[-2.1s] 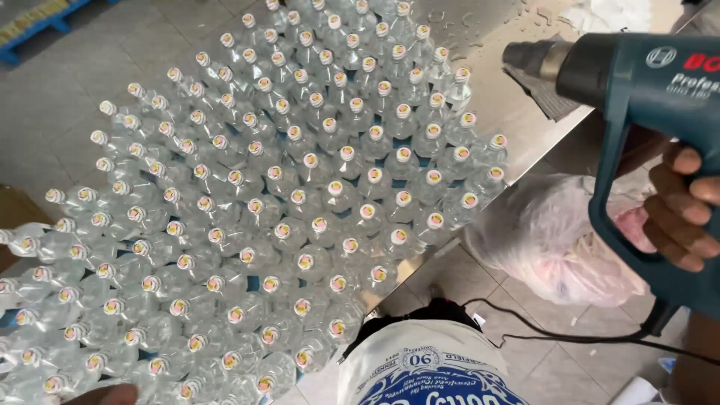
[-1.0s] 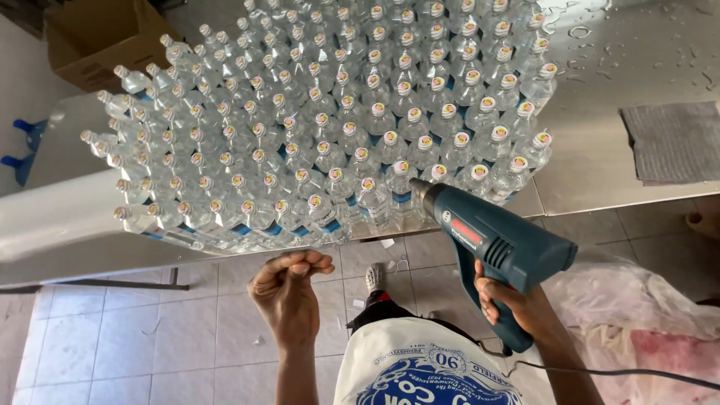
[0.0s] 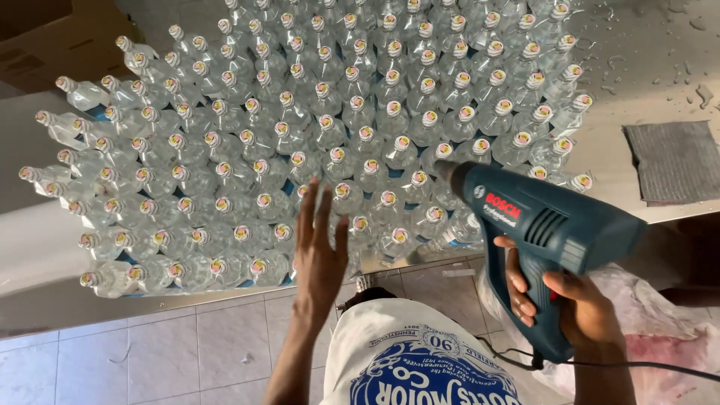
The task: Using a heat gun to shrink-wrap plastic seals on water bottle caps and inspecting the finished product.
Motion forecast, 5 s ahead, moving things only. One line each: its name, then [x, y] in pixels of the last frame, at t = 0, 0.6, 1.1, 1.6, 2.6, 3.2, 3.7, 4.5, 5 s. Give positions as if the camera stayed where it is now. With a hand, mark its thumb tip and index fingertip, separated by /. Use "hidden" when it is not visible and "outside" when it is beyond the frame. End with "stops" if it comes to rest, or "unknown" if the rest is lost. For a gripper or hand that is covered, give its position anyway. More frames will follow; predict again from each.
dark teal Bosch heat gun: [538, 223] [495, 188] [489, 216] [484, 172] [478, 118] [488, 50] [461, 28] outside outside
left hand: [347, 218]/[332, 187] [341, 191]/[338, 157] [358, 157]/[362, 130] [377, 143]/[385, 106] [362, 111]/[357, 76] [399, 130]/[403, 99] [375, 94]/[380, 69] [385, 56]/[387, 29] [397, 57]/[389, 25]
right hand: [547, 273]/[499, 241] [491, 261]/[465, 206] [473, 281]/[458, 232] [472, 229]/[465, 214] [470, 168]/[462, 152] [478, 97]/[470, 81] [455, 67]/[449, 56] [454, 16]/[450, 10] [476, 9]/outside

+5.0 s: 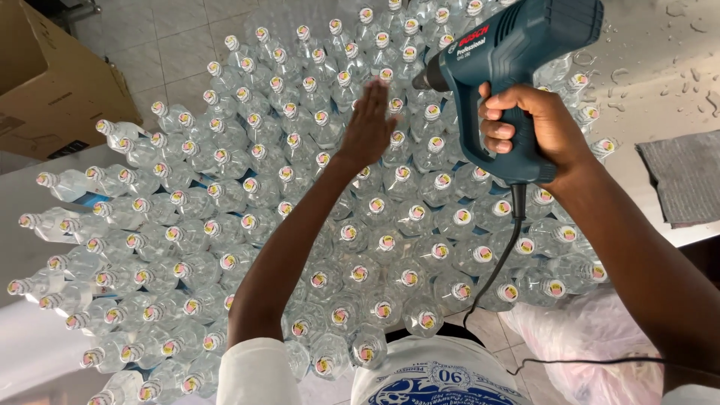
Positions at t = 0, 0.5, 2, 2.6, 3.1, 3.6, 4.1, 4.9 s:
dark teal Bosch heat gun: [497, 54] [460, 45] [464, 8] outside outside outside outside outside
left hand: [395, 114]/[384, 83] [371, 95]/[373, 60] [387, 51]/[384, 20] [333, 15]/outside [373, 24]/outside outside [473, 205]/[448, 115] [503, 293]/[515, 267]
right hand: [491, 105]/[480, 92] [455, 82]/[450, 77] [451, 54]/[449, 48] [426, 21]/[427, 17] [544, 3]/outside outside outside outside

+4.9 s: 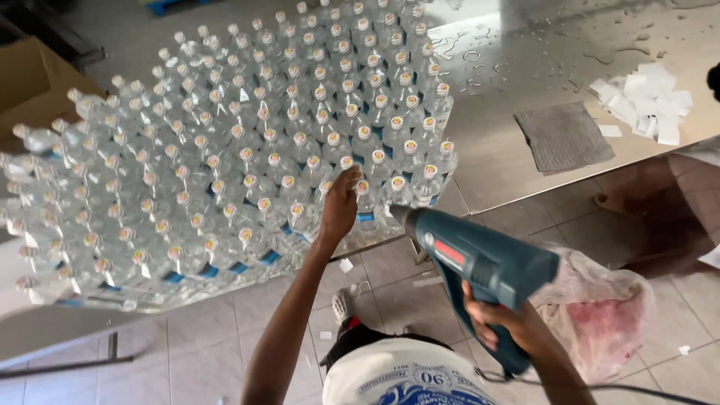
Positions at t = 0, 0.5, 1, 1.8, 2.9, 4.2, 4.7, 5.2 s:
dark teal Bosch heat gun: [472, 259] [449, 216] [411, 173] [404, 135] [366, 77] [340, 31] outside [328, 8]
left hand: [351, 191]/[358, 168] [354, 199]/[353, 173] [325, 176]/[314, 150] [313, 154]/[295, 123] [313, 139]/[304, 130] [303, 104]/[297, 78] [326, 101]/[316, 74] [305, 70]/[304, 51]
right hand: [475, 313]/[462, 293] [451, 269]/[437, 251] [414, 219]/[403, 209] [399, 182]/[394, 173] [369, 112]/[364, 110] [339, 64]/[337, 62] [347, 41]/[343, 39] [332, 41]/[329, 39]

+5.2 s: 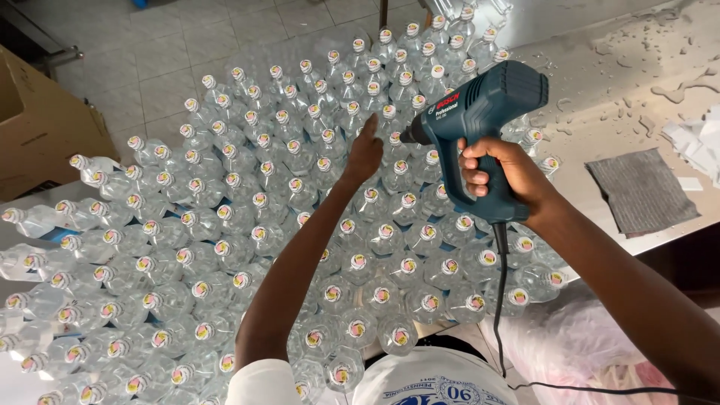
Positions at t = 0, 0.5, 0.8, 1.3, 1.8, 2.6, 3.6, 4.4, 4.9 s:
dark teal Bosch heat gun: [468, 113] [544, 96] [542, 61] [459, 82] [469, 72] [445, 68] [444, 58] [429, 51] [482, 18]
left hand: [378, 141]/[375, 114] [404, 154]/[393, 124] [358, 115]/[339, 83] [370, 120]/[370, 94] [395, 129]/[394, 101] [360, 101]/[361, 71] [370, 76]/[372, 45] [342, 52]/[343, 19] [366, 56]/[364, 29]
right hand: [470, 154]/[463, 149] [547, 152]/[533, 145] [554, 116]/[540, 111] [473, 124]/[468, 124] [477, 118]/[475, 122] [445, 112]/[438, 105] [441, 103]/[436, 96] [426, 93]/[421, 88] [467, 74]/[461, 62]

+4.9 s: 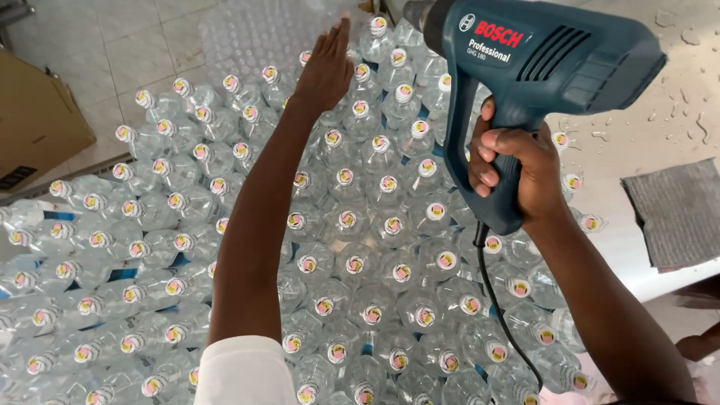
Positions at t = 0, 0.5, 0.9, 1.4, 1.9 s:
dark teal Bosch heat gun: [520, 56] [503, 71] [425, 82] [420, 77] [419, 74]
left hand: [352, 57]/[347, 20] [296, 42]/outside [315, 58]/[307, 6] [327, 69]/[327, 12] [330, 71]/[328, 13]
right hand: [489, 139]/[481, 119] [482, 152]/[476, 135] [421, 137]/[416, 130] [417, 136]/[412, 128] [415, 129]/[411, 122]

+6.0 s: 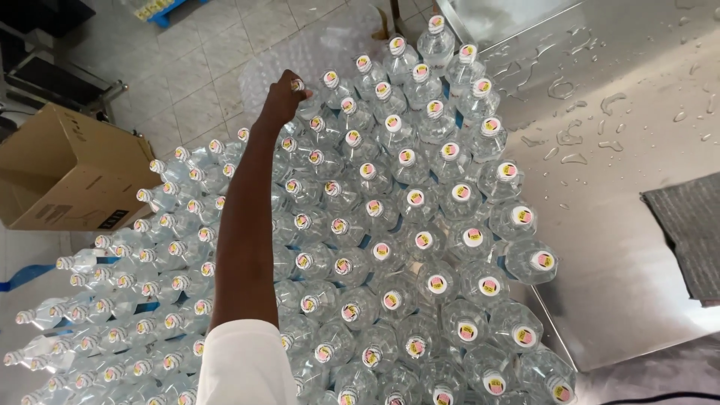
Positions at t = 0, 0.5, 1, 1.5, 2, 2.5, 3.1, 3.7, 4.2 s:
dark teal Bosch heat gun: hidden hidden [677, 273] [619, 277] [611, 294] [644, 341] outside stops
clear water bottle with white label: [307, 104] [272, 73] [197, 199] outside outside outside outside outside outside
left hand: [309, 92]/[299, 87] [241, 31]/[234, 27] [81, 86]/[44, 18] outside unknown

